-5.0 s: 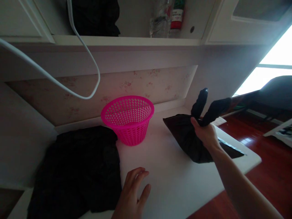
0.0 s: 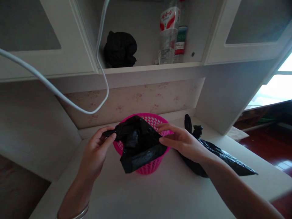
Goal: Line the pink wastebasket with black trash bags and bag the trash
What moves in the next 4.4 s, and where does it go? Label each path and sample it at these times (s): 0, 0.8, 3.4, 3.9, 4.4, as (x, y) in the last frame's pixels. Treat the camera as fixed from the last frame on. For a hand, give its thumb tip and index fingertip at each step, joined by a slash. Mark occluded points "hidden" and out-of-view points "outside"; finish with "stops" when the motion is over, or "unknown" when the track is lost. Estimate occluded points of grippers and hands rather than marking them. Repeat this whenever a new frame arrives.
pink plastic wastebasket: (144, 149) (144, 149) hidden (145, 155) (143, 154)
black trash bag liner: (139, 144) (141, 143) hidden (145, 155) (143, 155)
left hand: (115, 133)/(113, 128) (111, 139)/(108, 132) unknown
right hand: (160, 139)/(157, 133) (176, 137)/(171, 128) unknown

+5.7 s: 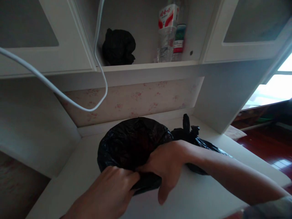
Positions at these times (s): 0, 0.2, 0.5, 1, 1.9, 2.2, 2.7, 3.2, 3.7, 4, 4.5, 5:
pink plastic wastebasket: (136, 155) (132, 157) (129, 160) (130, 163) (130, 165) (128, 163) (123, 167) (124, 165) (124, 166) (121, 164) (126, 160) (125, 157)
black trash bag liner: (136, 155) (131, 158) (128, 161) (130, 165) (130, 165) (127, 163) (122, 167) (124, 165) (123, 167) (120, 164) (126, 161) (125, 157)
right hand: (161, 205)/(147, 181) (164, 187)/(143, 167) (154, 181)/(150, 172) (160, 206)/(141, 177) (161, 205)/(134, 177) (161, 184)/(158, 175) (154, 192)/(137, 173) (149, 181)/(153, 179) (148, 194)/(139, 179) (153, 175)/(153, 170) (154, 205)/(136, 179) (148, 186)/(151, 172)

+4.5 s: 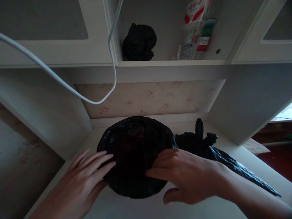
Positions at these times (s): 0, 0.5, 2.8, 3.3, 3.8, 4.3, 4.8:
pink plastic wastebasket: (136, 156) (135, 153) (134, 163) (133, 163) stops
black trash bag liner: (136, 157) (134, 153) (133, 164) (132, 163) stops
left hand: (107, 177)/(119, 166) (131, 182)/(145, 177) (102, 195)/(109, 212) (144, 208)/(157, 185) (99, 191)/(120, 183) (133, 195)/(145, 187) (142, 212)/(146, 185)
right hand: (164, 207)/(146, 177) (156, 186)/(160, 173) (169, 183)/(172, 179) (172, 181)/(160, 169) (172, 193)/(158, 177) (160, 185)/(161, 180) (157, 194)/(160, 181)

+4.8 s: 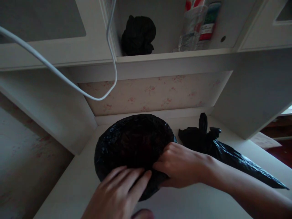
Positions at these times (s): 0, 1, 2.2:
left hand: (144, 198)/(148, 175) (143, 176)/(131, 186) (166, 198)/(152, 173)
right hand: (159, 183)/(162, 172) (158, 179)/(167, 172) (153, 179)/(163, 168)

